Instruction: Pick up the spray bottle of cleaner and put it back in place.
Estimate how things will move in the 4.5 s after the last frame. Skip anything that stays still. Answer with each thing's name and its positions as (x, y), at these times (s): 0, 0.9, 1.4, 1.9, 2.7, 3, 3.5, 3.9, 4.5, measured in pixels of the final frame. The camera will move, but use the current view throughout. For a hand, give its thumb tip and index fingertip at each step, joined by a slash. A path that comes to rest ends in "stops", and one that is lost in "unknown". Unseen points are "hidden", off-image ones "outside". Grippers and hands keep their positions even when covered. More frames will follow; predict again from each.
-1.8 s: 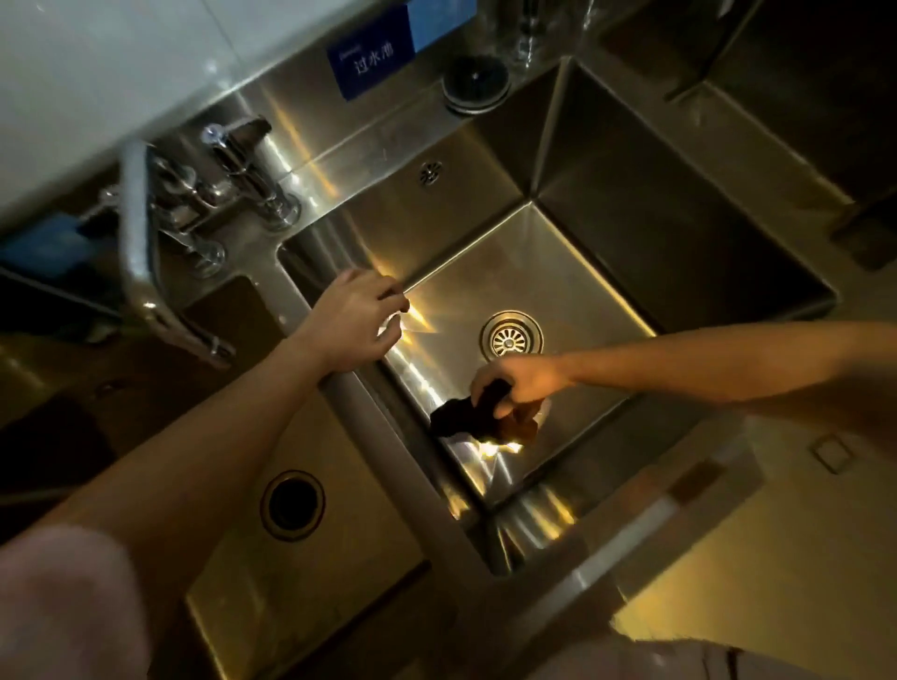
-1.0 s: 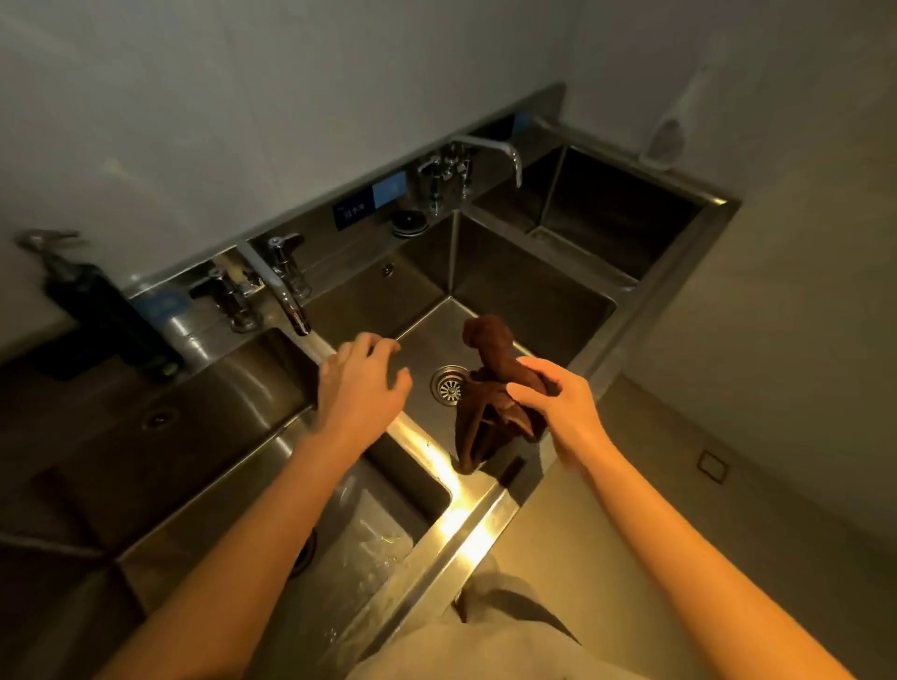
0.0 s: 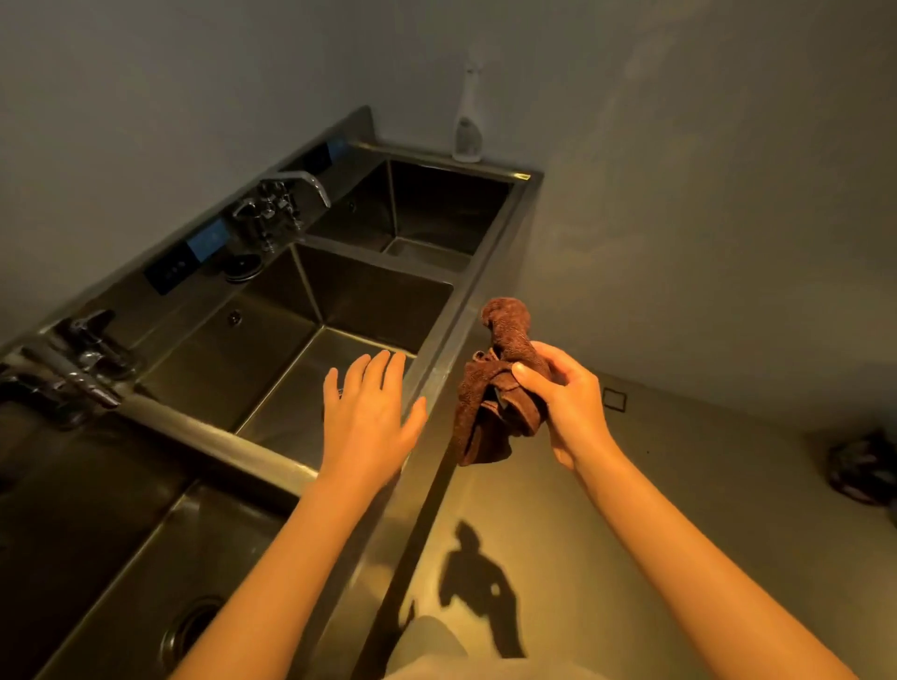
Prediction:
dark brown cloth: (502, 381) (683, 346) (599, 241) (593, 215) (600, 161) (565, 139) (521, 131) (518, 132) (525, 134)
left hand: (419, 401)/(397, 355) (578, 339)/(554, 307) (526, 239)/(514, 221) (525, 218)/(514, 204) (546, 163)/(530, 153) (515, 145)/(501, 137) (488, 137)/(466, 122) (492, 127)/(455, 110) (487, 132)/(453, 112)
right hand: (514, 370)/(518, 343) (697, 331)/(707, 305) (613, 226)/(622, 207) (602, 202)/(612, 184) (605, 150)/(607, 141) (569, 128)/(570, 118) (524, 122)/(526, 112) (520, 126)/(521, 112) (530, 129)/(531, 116)

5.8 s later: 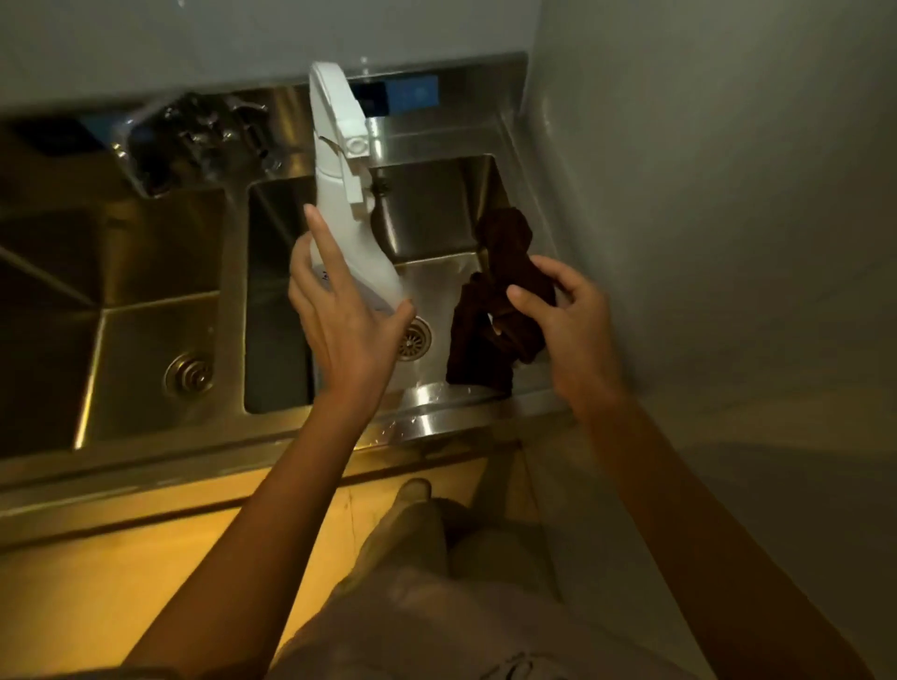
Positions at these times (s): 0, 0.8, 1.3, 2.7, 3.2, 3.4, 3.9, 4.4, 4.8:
dark brown cloth: (498, 301) (105, 449) outside outside outside outside outside outside outside
white spray bottle: (350, 224) outside outside outside outside outside outside outside outside
left hand: (412, 297)/(308, 212) (49, 487)/outside outside outside outside outside outside outside outside
right hand: (509, 291)/(527, 255) (110, 433)/(87, 393) outside outside outside outside outside outside outside

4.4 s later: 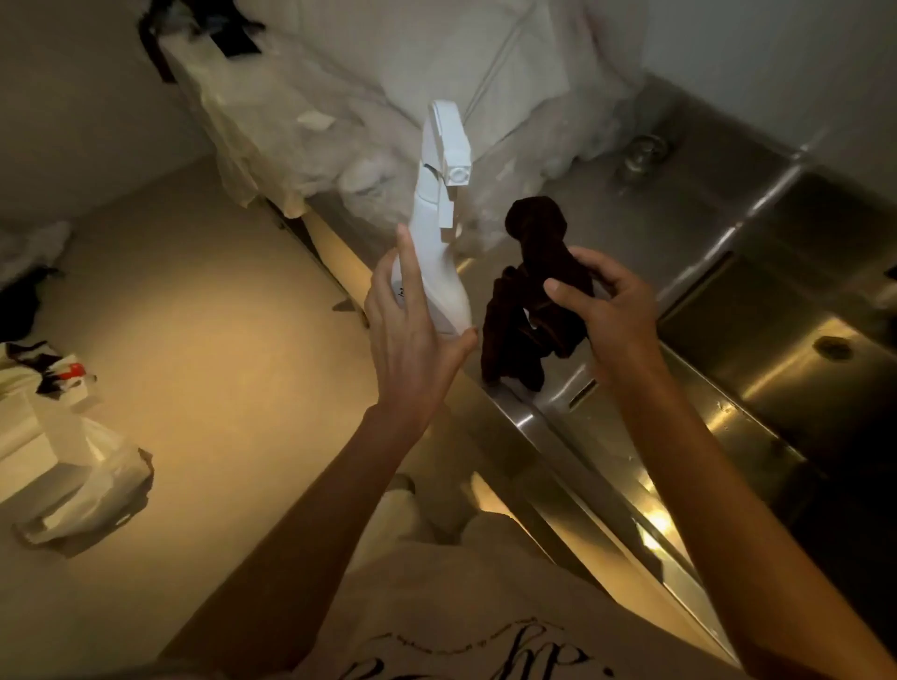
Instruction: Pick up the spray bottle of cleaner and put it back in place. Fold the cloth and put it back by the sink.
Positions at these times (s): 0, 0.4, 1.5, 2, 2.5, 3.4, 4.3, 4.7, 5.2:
dark brown cloth: (531, 297) (543, 228) (732, 251) (729, 225) (729, 234) (725, 226) (808, 251) (856, 315) (834, 292)
white spray bottle: (436, 245) (465, 158) (706, 132) (734, 136) (732, 153) (711, 170) stops
left hand: (480, 329)/(394, 230) (478, 244)/(431, 124) (693, 227)/(690, 95) (729, 202)/(718, 106) (731, 203)/(715, 129) (718, 218)/(715, 129) (837, 227)/outside outside outside
right hand: (548, 286)/(563, 247) (560, 226)/(585, 193) (754, 251)/(795, 223) (743, 225)/(780, 209) (747, 232)/(781, 225) (732, 228)/(769, 219) (829, 263)/(895, 229) (877, 340)/outside (819, 332)/outside

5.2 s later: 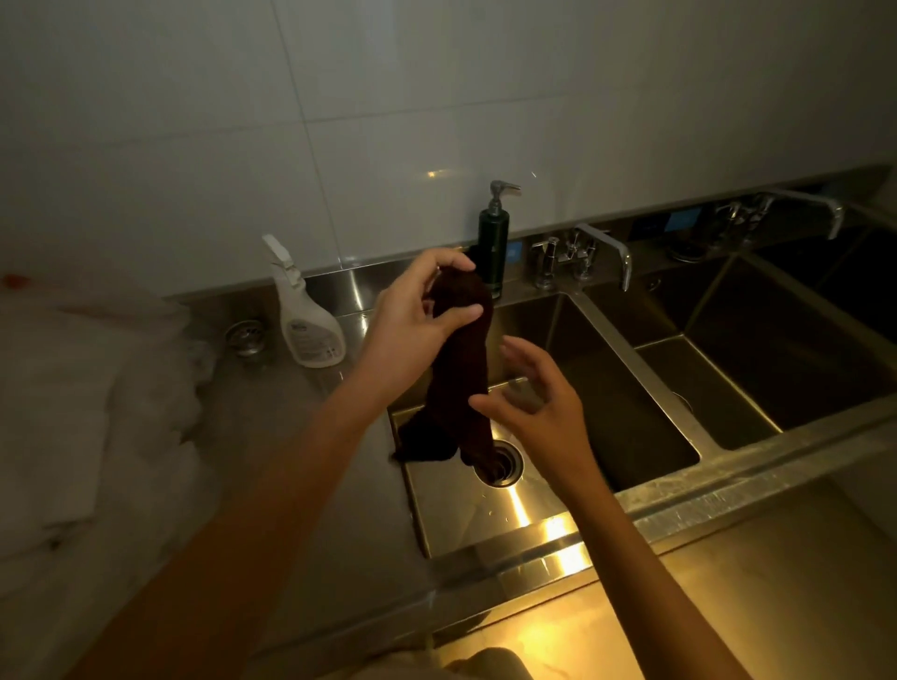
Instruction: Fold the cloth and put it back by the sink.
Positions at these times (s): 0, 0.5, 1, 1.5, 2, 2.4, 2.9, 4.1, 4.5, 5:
dark brown cloth: (454, 376) (458, 411) (454, 396) (477, 390) (455, 375) (459, 395) (504, 394) (494, 426) (433, 483) (353, 516)
left hand: (476, 307)/(473, 266) (460, 333)/(482, 286) (456, 359)/(442, 280) (462, 369)/(465, 341) (449, 345)/(450, 299) (451, 379)/(453, 325) (486, 373)/(472, 357) (466, 367)/(487, 364) (423, 412)/(444, 411) (332, 443)/(352, 454)
right hand: (475, 400)/(499, 337) (461, 361)/(460, 305) (485, 343)/(479, 309) (530, 339)/(526, 314) (507, 380)/(526, 325) (506, 349)/(509, 309) (506, 347)/(494, 312) (535, 405)/(535, 402) (478, 463)/(485, 463) (359, 529)/(370, 519)

